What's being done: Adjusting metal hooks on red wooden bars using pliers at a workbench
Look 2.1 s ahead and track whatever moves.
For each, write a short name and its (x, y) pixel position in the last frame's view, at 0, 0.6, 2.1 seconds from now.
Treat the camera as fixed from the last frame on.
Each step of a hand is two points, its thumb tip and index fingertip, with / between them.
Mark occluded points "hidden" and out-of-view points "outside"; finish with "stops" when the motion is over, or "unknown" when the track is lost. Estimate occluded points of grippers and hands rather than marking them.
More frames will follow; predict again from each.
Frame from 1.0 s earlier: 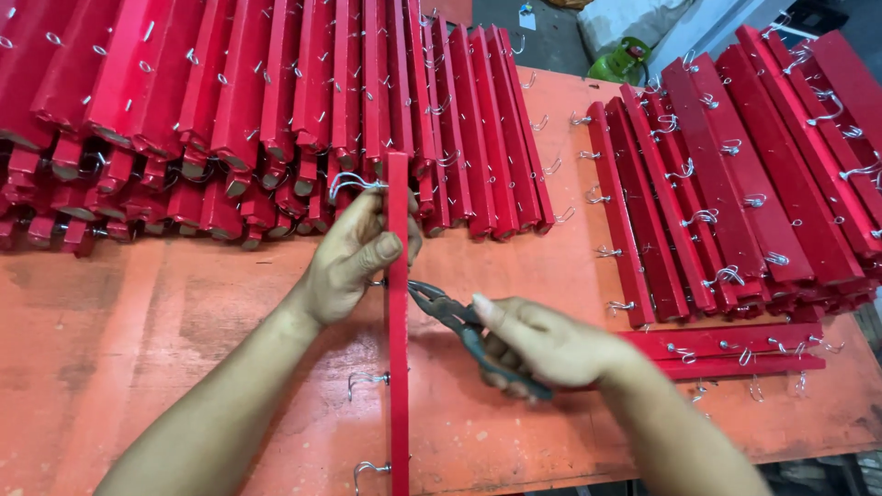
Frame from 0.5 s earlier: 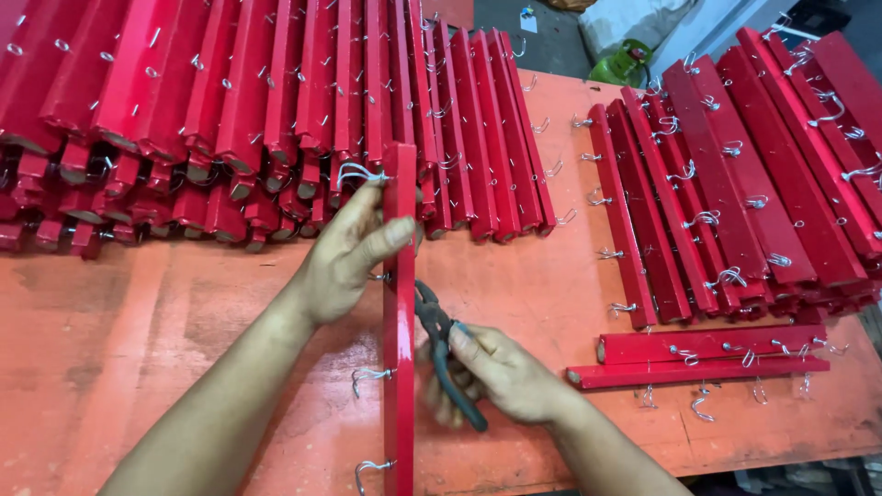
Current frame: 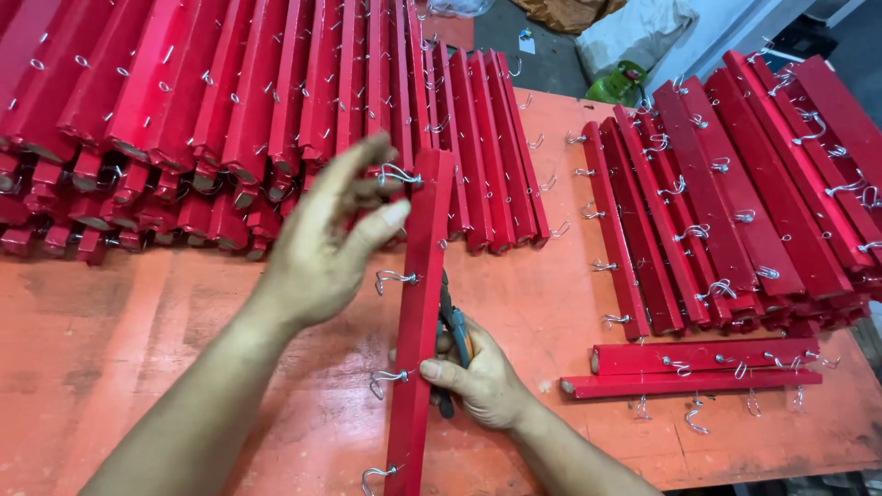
red wooden bar with metal hooks: (419, 325) (414, 328) (399, 325)
pliers with dark teal handles: (451, 331) (446, 335) (433, 336)
left hand: (398, 211)/(382, 139) (382, 200)/(389, 163) (407, 140)/(407, 177)
right hand: (422, 367)/(415, 333) (417, 379)/(415, 338) (408, 404)/(412, 351)

